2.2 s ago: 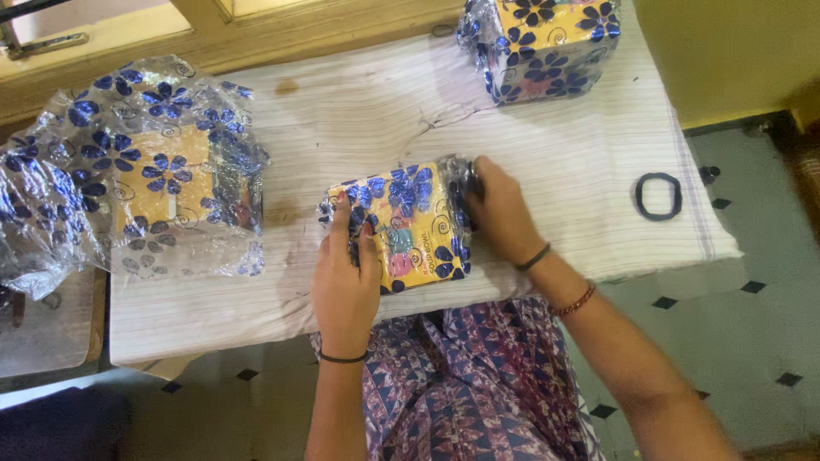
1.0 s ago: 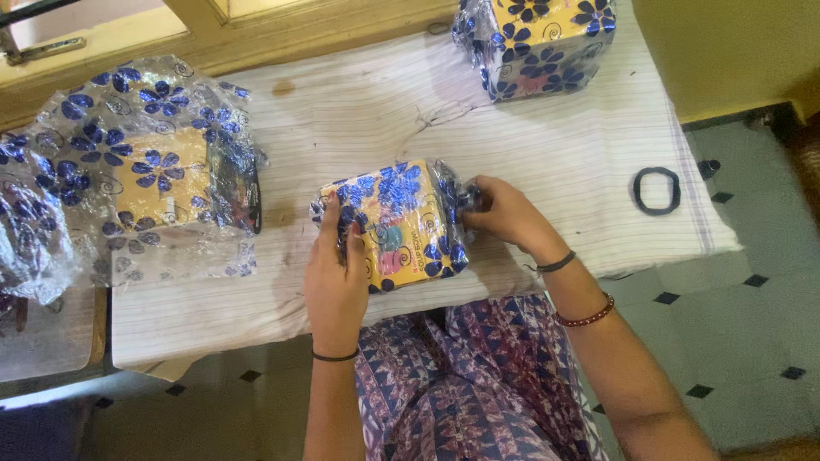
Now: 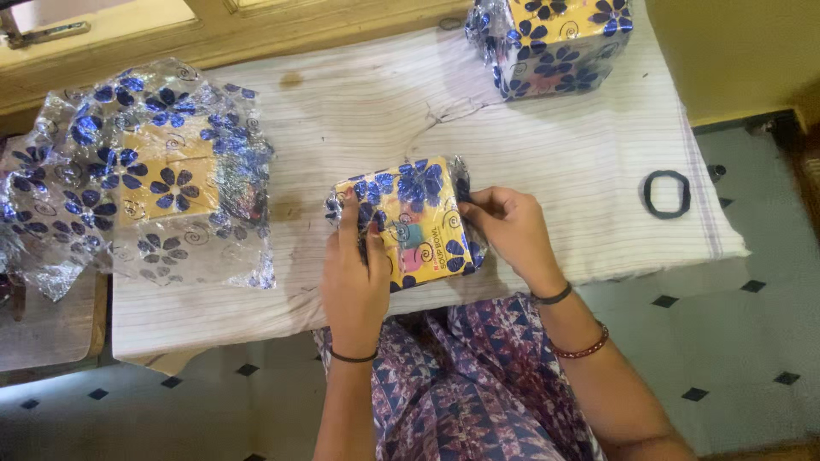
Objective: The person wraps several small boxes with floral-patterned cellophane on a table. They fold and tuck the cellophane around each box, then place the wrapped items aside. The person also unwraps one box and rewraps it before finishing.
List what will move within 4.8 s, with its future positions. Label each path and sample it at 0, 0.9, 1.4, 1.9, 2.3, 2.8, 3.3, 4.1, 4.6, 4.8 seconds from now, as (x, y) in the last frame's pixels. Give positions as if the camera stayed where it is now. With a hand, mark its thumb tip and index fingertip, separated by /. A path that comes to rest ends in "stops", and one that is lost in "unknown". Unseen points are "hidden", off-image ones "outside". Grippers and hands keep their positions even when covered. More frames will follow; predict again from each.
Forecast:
yellow box wrapped in blue floral cellophane: (406, 224) (407, 235) (416, 228) (415, 225) (420, 174) (440, 29) outside (459, 30) stops
blue floral cellophane sheet: (138, 173) (138, 173) (138, 173) (138, 173) (138, 173) (138, 173) (138, 173) (138, 173) (140, 156) (135, 119)
left hand: (375, 231)/(349, 194) (405, 297)/(358, 250) (425, 288)/(359, 243) (422, 282)/(377, 244) (422, 237)/(364, 176) (460, 84)/outside (478, 59)/outside (227, 304)/(186, 305) (185, 208)/(94, 210) (214, 179)/(53, 107)
right hand: (463, 206)/(464, 207) (472, 215)/(471, 219) (463, 227)/(472, 214) (469, 227)/(470, 215) (494, 186)/(473, 189) (487, 68)/(466, 73) (484, 66)/(505, 38) (429, 110)/(428, 105) (421, 130)/(420, 124) (422, 129)/(419, 124)

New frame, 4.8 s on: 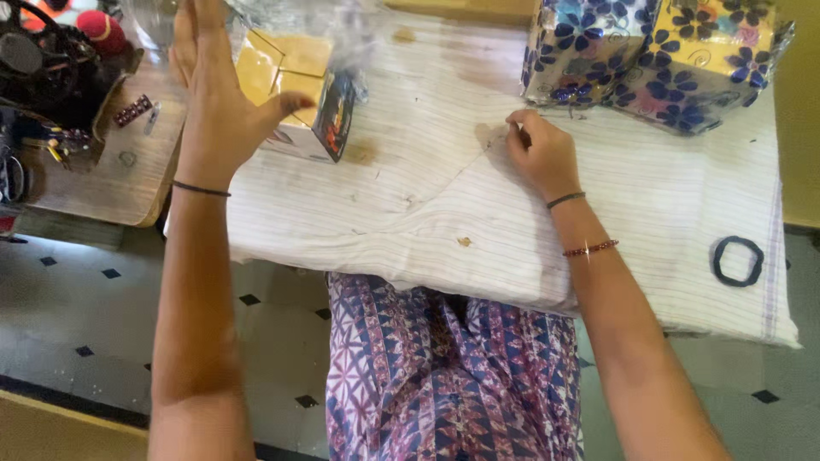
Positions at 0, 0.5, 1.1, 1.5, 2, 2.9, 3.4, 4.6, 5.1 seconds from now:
yellow soup bowl box: (295, 95) (301, 99) (299, 91) (424, 101) (509, 104) (562, 89) (556, 85) (576, 74) (656, 87)
blue floral cellophane sheet: (263, 26) (247, 32) (237, 63) (273, 63) (302, 27) (302, 27) (248, 9) (302, 119) (335, 166)
left hand: (310, 106)/outside (318, 100)/(234, 44) (289, 108)/(249, 95) (335, 106)/(339, 59) (492, 162)/(466, 27) (410, 149)/(398, 67) (280, 57)/outside (235, 168)/(215, 162) (257, 267)/(248, 223)
right hand: (512, 126)/(511, 120) (513, 133)/(511, 127) (511, 132)/(512, 126) (500, 161)/(496, 130) (639, 160)/(540, 112) (629, 124)/(581, 101) (632, 124)/(579, 91) (653, 116)/(617, 77) (676, 120)/(634, 72)

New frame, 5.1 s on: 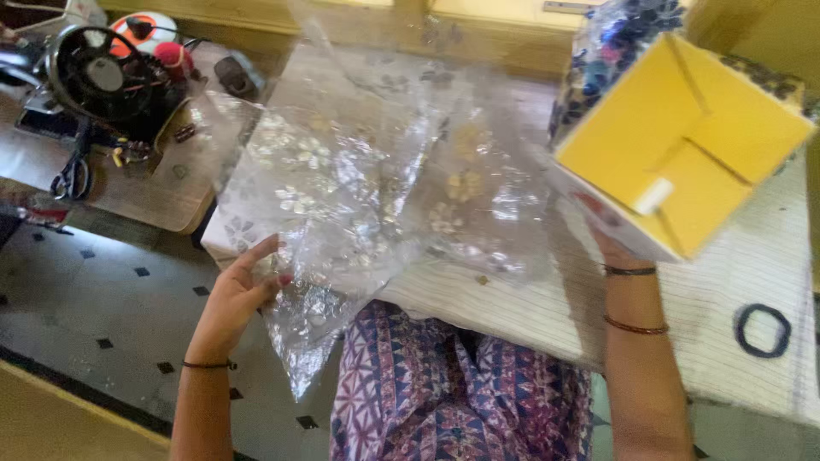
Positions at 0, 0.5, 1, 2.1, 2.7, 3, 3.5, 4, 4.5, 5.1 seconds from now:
yellow soup bowl box: (679, 147) (597, 231) (412, 161) (425, 189) (436, 178) (474, 153) (434, 168) (428, 179) (410, 183) (423, 188)
blue floral cellophane sheet: (365, 199) (346, 218) (386, 252) (393, 243) (402, 238) (386, 217) (412, 239) stops
left hand: (282, 282)/(279, 239) (295, 311)/(274, 245) (328, 353)/(297, 280) (305, 344)/(296, 309) (404, 265)/(369, 217) (427, 252)/(378, 220) (450, 271)/(422, 244) (301, 257)/(265, 245) (377, 207)/(375, 191) (377, 205)/(371, 189)
right hand: (697, 181)/(658, 131) (654, 194)/(620, 151) (408, 199)/(476, 124) (468, 247)/(481, 136) (452, 248)/(512, 143) (483, 228)/(567, 125) (464, 232)/(516, 126) (452, 255)/(479, 169) (467, 233)/(469, 190) (493, 201)/(480, 191)

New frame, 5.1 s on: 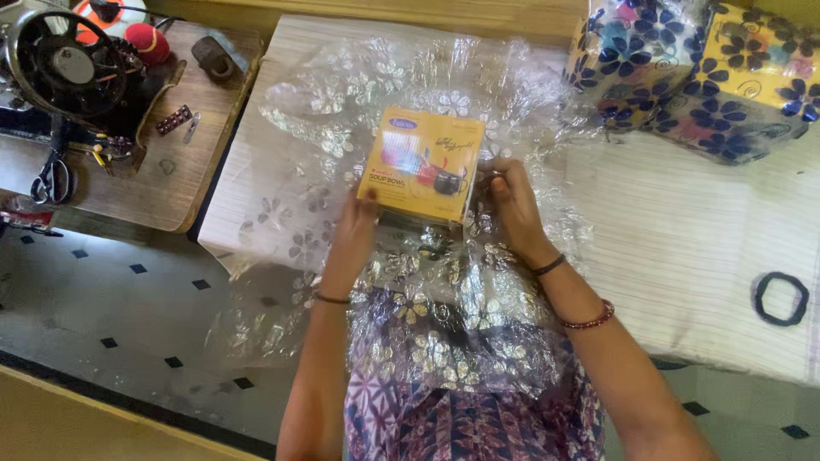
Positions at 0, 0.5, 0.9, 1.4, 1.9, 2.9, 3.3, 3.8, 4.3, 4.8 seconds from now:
blue floral cellophane sheet: (413, 230) (407, 228) (463, 229) (474, 231) (470, 233) (467, 226) (464, 217) (458, 222) (455, 221) (451, 224)
left hand: (375, 191)/(366, 173) (242, 279)/(171, 254) (381, 328)/(382, 276) (317, 141)/(322, 114) (427, 158)/(400, 113) (474, 201)/(449, 127) (466, 268)/(445, 208) (383, 394)/(360, 345) (315, 408)/(317, 395) (330, 381)/(301, 345)
right hand: (499, 180)/(483, 170) (502, 176)/(485, 174) (496, 177)/(483, 175) (499, 175)/(483, 177) (498, 177)/(483, 179) (423, 157)/(409, 118) (402, 156)/(409, 101) (394, 174)/(398, 119) stops

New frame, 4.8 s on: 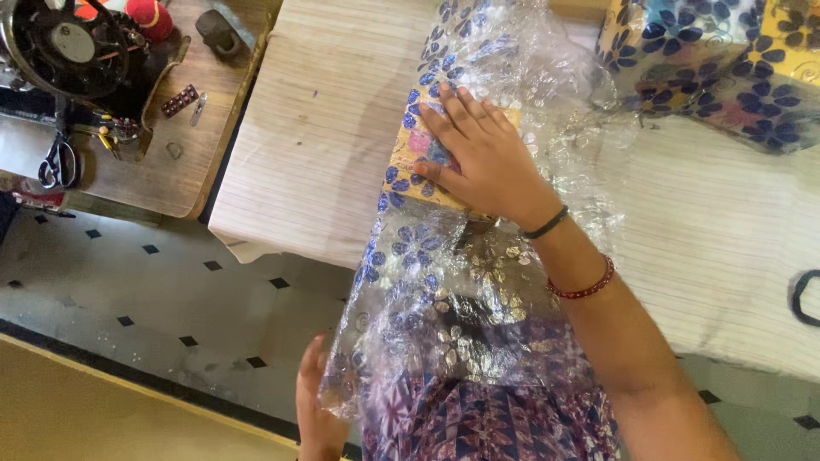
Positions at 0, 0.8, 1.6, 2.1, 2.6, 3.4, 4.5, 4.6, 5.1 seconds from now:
blue floral cellophane sheet: (477, 218) (485, 209) (479, 206) (480, 200) (484, 202) (489, 228) (493, 219) stops
left hand: (350, 376)/(321, 338) (361, 189)/(356, 169) outside outside (432, 102)/(435, 96) (451, 182)/(452, 137) (500, 176)/(473, 99) stops
right hand: (419, 169)/(424, 109) (419, 166)/(426, 101) (418, 170)/(424, 105) (420, 162)/(431, 97) (417, 169)/(428, 105) (504, 144)/(507, 112) (523, 180)/(530, 149) (582, 188)/(593, 168) (597, 232)/(598, 207)

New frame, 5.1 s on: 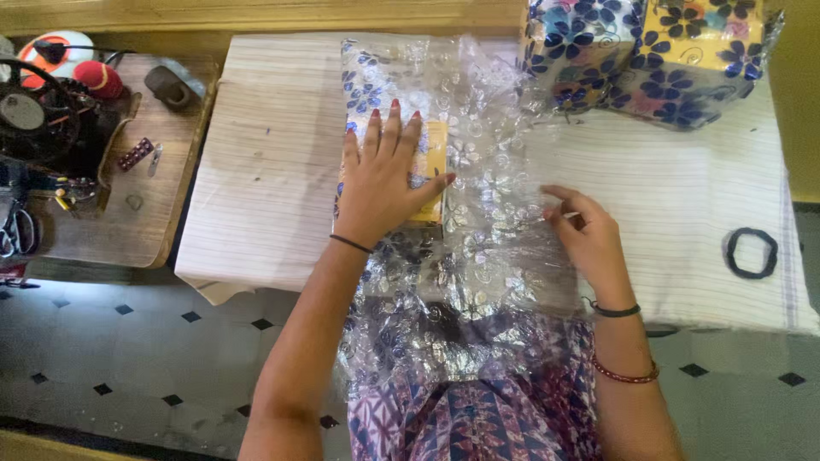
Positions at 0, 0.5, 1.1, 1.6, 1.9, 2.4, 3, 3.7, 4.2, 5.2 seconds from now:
blue floral cellophane sheet: (451, 218) (409, 220) (403, 225) (405, 223) (404, 214) (406, 215) (400, 217) (402, 215) (403, 219) (397, 220)
left hand: (451, 178)/(413, 114) (442, 177)/(411, 116) (422, 159)/(411, 148) (397, 154)/(395, 150) (397, 150)/(396, 147) (400, 148)/(395, 153) (397, 146)/(392, 150) (393, 149)/(390, 151) (393, 147)/(390, 149) (334, 87)/(358, 109)
right hand: (546, 215)/(544, 193) (440, 199)/(431, 159) (400, 232)/(381, 196) (418, 310)/(407, 292) (498, 299)/(504, 255) (470, 362)/(475, 312) (457, 408)/(445, 400) (404, 190)/(409, 132) (393, 189)/(409, 133) (385, 197)/(397, 144)

